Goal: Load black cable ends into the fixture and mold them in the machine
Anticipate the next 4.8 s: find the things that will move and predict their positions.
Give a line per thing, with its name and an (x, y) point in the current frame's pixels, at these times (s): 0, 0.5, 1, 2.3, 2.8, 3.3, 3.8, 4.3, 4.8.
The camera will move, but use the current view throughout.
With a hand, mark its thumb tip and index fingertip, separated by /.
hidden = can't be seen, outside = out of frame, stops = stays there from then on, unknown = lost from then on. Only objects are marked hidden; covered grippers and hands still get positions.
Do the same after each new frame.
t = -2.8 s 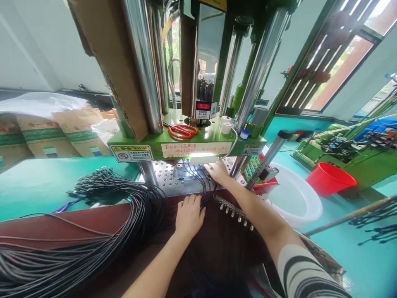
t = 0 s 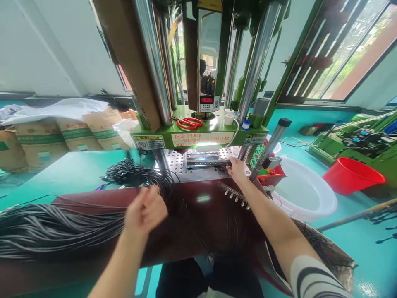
metal fixture bar with pins: (234, 193) (234, 193) (239, 196) (213, 157) (209, 159) (204, 158) (202, 157) (201, 157) (198, 156)
metal fixture bar: (208, 164) (228, 176) (226, 178) stops
small bunch of black cables: (155, 192) (136, 177) hidden hidden hidden hidden hidden hidden hidden
small bunch of black cables: (223, 228) (223, 228) (223, 231) (206, 180) stops
left hand: (148, 187)/(144, 203) (124, 173)/(123, 169) (159, 184)/(154, 192) (212, 158)/(211, 160) (205, 156)/(207, 159) unknown
right hand: (230, 158)/(228, 160) (243, 182)/(243, 179) (260, 213)/(251, 203) unknown

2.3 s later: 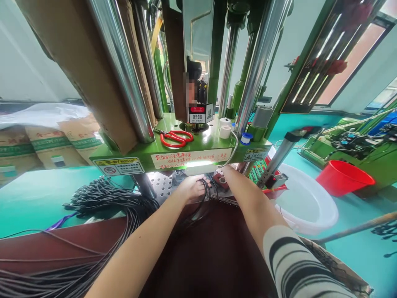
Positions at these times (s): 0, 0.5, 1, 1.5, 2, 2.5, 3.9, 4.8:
metal fixture bar with pins: (208, 176) (203, 178) (197, 175) (195, 175) (194, 174) (189, 175) (193, 176) (193, 176)

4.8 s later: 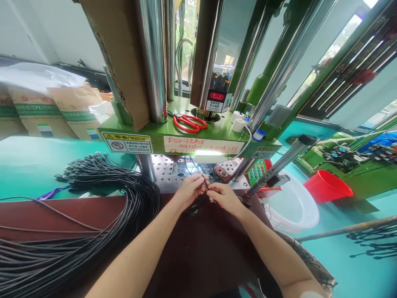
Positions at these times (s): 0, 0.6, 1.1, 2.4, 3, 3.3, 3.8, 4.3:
small bunch of black cables: (200, 199) (199, 197) (199, 198) (200, 199) (205, 193) stops
right hand: (207, 193)/(206, 193) (205, 188)/(207, 192) (202, 171)/(207, 179) (204, 170)/(206, 178) (204, 165)/(205, 171) (204, 168)/(203, 172) (204, 167)/(206, 173) (205, 166)/(203, 173)

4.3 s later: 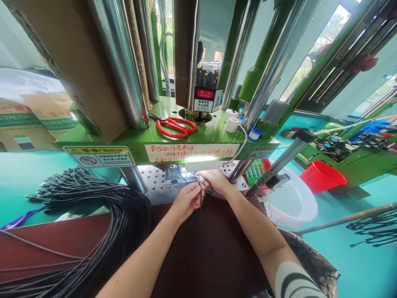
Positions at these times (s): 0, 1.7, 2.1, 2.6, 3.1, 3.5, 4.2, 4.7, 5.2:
small bunch of black cables: (201, 199) (195, 199) (196, 198) (197, 196) (198, 199) (196, 201) (192, 203) (191, 205) (200, 196)
left hand: (202, 186)/(205, 188) (179, 181)/(178, 176) (179, 181)/(179, 177) (180, 182)/(179, 177) (182, 178)/(179, 174) (179, 170)/(180, 167) (178, 170)/(179, 166) stops
right hand: (199, 172)/(197, 179) (199, 167)/(197, 165) (196, 165)/(196, 166) (199, 165)/(198, 166) (197, 165)/(196, 165) (193, 169)/(190, 168) (185, 168)/(185, 167) (182, 167)/(183, 166) (208, 168)/(204, 169)

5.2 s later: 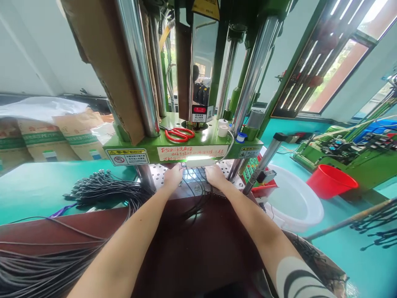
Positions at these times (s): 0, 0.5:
left hand: (181, 169)/(181, 169) (200, 177)/(197, 170)
right hand: (207, 169)/(204, 171) (200, 177)/(201, 170)

